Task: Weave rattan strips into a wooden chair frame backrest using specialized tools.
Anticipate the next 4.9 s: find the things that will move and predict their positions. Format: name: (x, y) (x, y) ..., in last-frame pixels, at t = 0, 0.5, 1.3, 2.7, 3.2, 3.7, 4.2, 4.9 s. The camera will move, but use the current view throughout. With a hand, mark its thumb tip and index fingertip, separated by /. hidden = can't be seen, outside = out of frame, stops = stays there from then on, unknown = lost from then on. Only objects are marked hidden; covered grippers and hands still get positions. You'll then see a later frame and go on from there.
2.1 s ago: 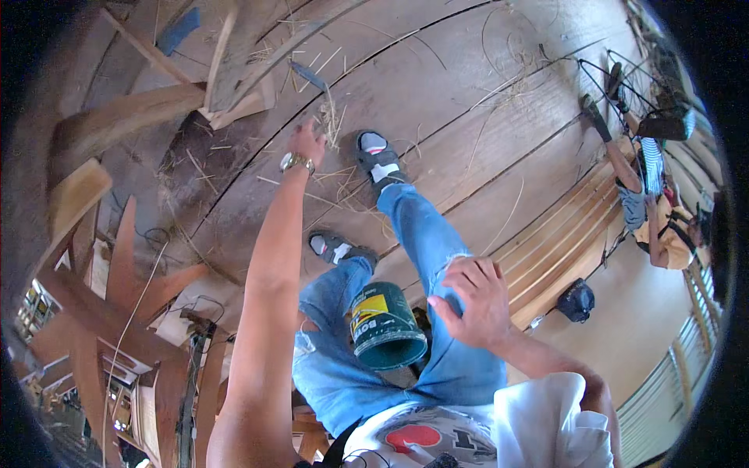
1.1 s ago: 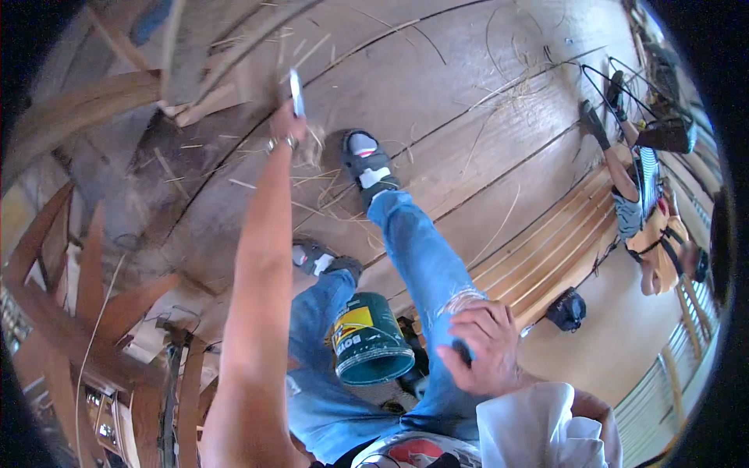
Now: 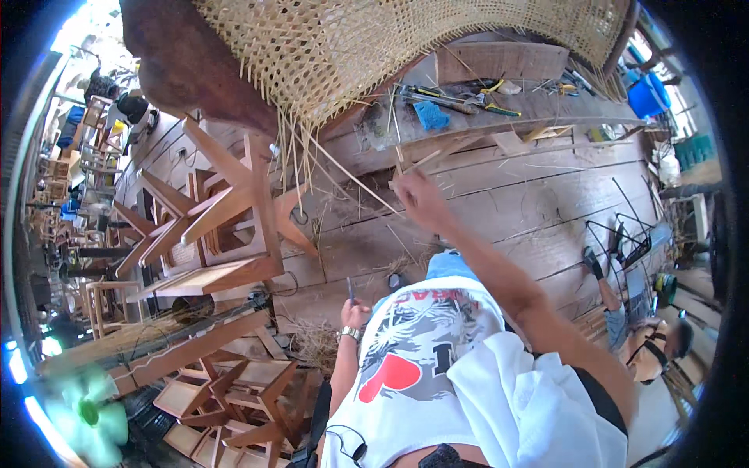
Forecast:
small knife: (351, 295) (359, 311) (385, 309) hidden (528, 218) (386, 117) (329, 107) (321, 111)
left hand: (357, 306)/(359, 300) (362, 312)/(366, 316) (386, 312)/(389, 313) (404, 99)/(401, 99) (399, 140)/(397, 140) (322, 154)/(306, 155) (306, 136)/(301, 136) (299, 129)/(294, 130)
right hand: (399, 192)/(401, 187) (321, 119)/(330, 105) (321, 115)/(319, 106) (517, 201)/(514, 209) (522, 197)/(519, 200) (392, 121)/(386, 114) (346, 110)/(346, 107) (332, 107)/(327, 105)

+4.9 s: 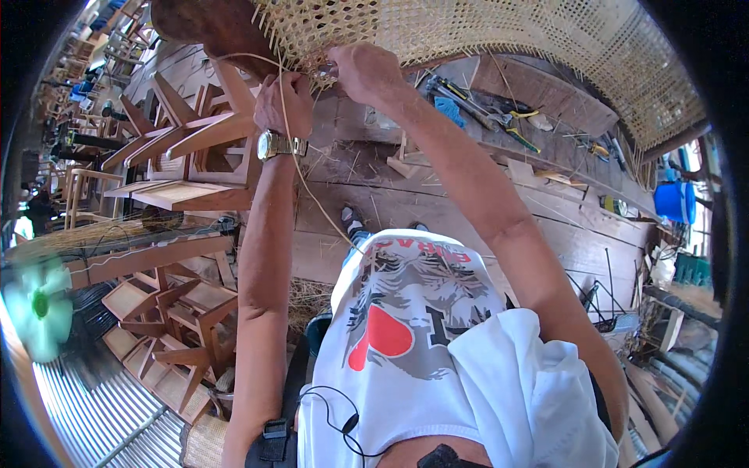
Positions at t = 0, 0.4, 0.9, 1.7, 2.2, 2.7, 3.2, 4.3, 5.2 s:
small knife: (330, 69) (329, 68) (333, 69) (383, 85) (421, 103) (462, 128) (348, 81) (337, 75) (333, 75)
thin rattan strip: hidden hidden (319, 77) (357, 83) (376, 90) (431, 132) hidden hidden hidden
left hand: (301, 80)/(297, 79) (307, 73)/(299, 73) (299, 78)/(294, 75) (305, 69)/(325, 57) (297, 69)/(321, 47) (424, 116)/(424, 118) (314, 100)/(304, 100) (313, 85)/(306, 92) (316, 91)/(308, 79)
right hand: (343, 68)/(340, 64) (345, 75)/(343, 65) (325, 70)/(337, 69) (386, 91)/(393, 95) (419, 105)/(427, 110) (459, 130)/(467, 136) (361, 87)/(363, 85) (352, 83)/(351, 76) (330, 76)/(344, 75)

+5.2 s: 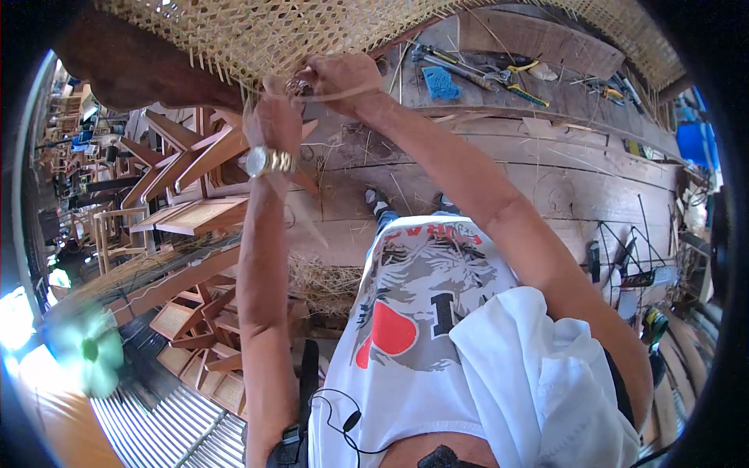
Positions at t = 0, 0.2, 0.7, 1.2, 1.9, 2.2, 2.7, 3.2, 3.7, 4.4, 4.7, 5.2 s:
small knife: (304, 77) (337, 73) (367, 84) (479, 134) (408, 110) (451, 116) (337, 80) (327, 73) (322, 71) (320, 71) (324, 73) (363, 71)
thin rattan strip: hidden (327, 75) (337, 84) (397, 107) (369, 83) (404, 108) hidden hidden hidden hidden hidden (342, 72)
left hand: (293, 98)/(282, 88) (312, 107)/(300, 75) (276, 89)/(285, 65) (366, 80)/(362, 78) (335, 93)/(334, 79) (369, 112)/(371, 108) (321, 109)/(298, 103) (294, 98)/(290, 103) (293, 86)/(289, 93) (293, 91)/(288, 96) (303, 90)/(300, 91) (308, 116)/(301, 88)
right hand: (300, 80)/(316, 74) (331, 74)/(348, 76) (367, 87)/(380, 88) (481, 134)/(485, 135) (416, 104)/(418, 101) (454, 120)/(454, 118) (351, 79)/(352, 77) (339, 76)/(343, 72) (339, 74)/(335, 65) (337, 68)/(334, 65) (336, 71)/(335, 63) (361, 69)/(378, 71)

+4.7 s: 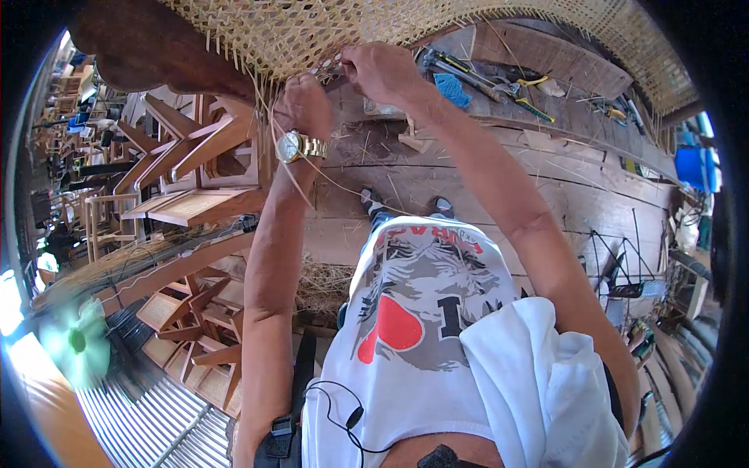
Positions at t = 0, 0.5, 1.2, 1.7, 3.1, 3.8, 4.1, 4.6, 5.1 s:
small knife: (337, 70) (376, 71) (461, 112) (469, 142) (358, 74) (359, 75) (359, 74) (365, 74) (358, 73)
thin rattan strip: hidden (355, 70) (422, 99) (405, 122) hidden hidden hidden hidden hidden
left hand: (313, 85)/(309, 87) (318, 113)/(314, 83) (402, 96)/(407, 88) (357, 120)/(358, 114) (320, 95)/(315, 89) (325, 87)/(317, 89) stops
right hand: (350, 69)/(349, 61) (375, 70)/(391, 73) (448, 110)/(461, 116) (467, 141)/(470, 140) (372, 80)/(373, 72) (366, 78)/(374, 73) (366, 78)/(372, 74) (375, 80)/(384, 77) (367, 79)/(369, 71)

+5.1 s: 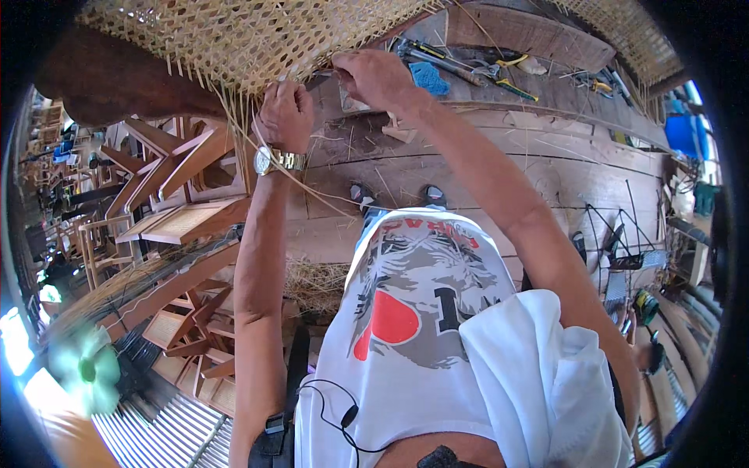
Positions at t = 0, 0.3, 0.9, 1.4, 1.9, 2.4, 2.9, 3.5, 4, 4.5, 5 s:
small knife: (330, 73) (324, 74) (330, 81) (323, 85) (321, 82) (327, 81) (394, 97) (351, 80) (383, 87) (337, 72) (335, 78)
thin rattan strip: hidden hidden hidden hidden hidden (315, 73) (340, 74) (329, 72) (343, 77) (328, 68) (324, 68)
left hand: (300, 89)/(295, 91) (307, 94)/(291, 87) (312, 103)/(291, 93) (299, 81)/(293, 80) (298, 85)/(293, 83) (304, 89)/(302, 68) (302, 97)/(311, 59) (305, 91)/(304, 57) (306, 85)/(303, 59) (316, 67)/(316, 58) (309, 81)/(317, 68)
right hand: (340, 78)/(341, 69) (335, 77)/(333, 66) (336, 86)/(345, 82) (323, 92)/(331, 97) (319, 88)/(325, 90) (318, 77)/(332, 86) (376, 89)/(390, 102) (352, 83)/(358, 76) (379, 84)/(384, 80) (339, 73)/(344, 67) (334, 79)/(334, 72)

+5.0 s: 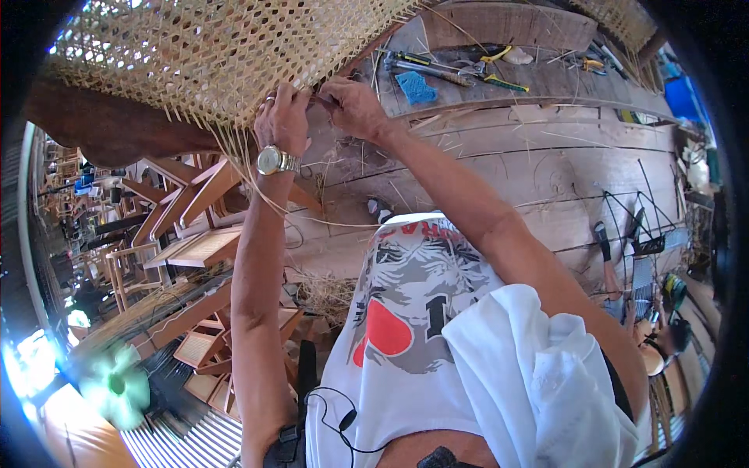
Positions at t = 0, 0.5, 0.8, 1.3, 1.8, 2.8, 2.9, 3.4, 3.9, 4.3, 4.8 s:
yellow-handled nippers: (485, 70) (485, 70) (485, 70) (485, 70) (485, 70) (485, 70) (485, 70) (485, 70) (485, 70) (489, 72) (511, 65)
left hand: (300, 108)/(306, 94) (303, 108)/(309, 95) (306, 120)/(310, 93) (307, 122)/(312, 94) (309, 117)/(312, 99) (293, 110)/(271, 97) (299, 114)/(272, 100) (315, 133)/(303, 109) (330, 108)/(329, 104) (338, 134)/(333, 123) (321, 113)/(316, 112)
right hand: (324, 102)/(323, 96) (325, 99)/(327, 92) (321, 96)/(327, 93) (320, 106)/(321, 99) (321, 111)/(319, 102) (329, 108)/(330, 105) (324, 105)/(324, 101) (331, 102)/(339, 97) (446, 88)/(444, 79) (497, 93)/(504, 76) (524, 79)/(525, 70)

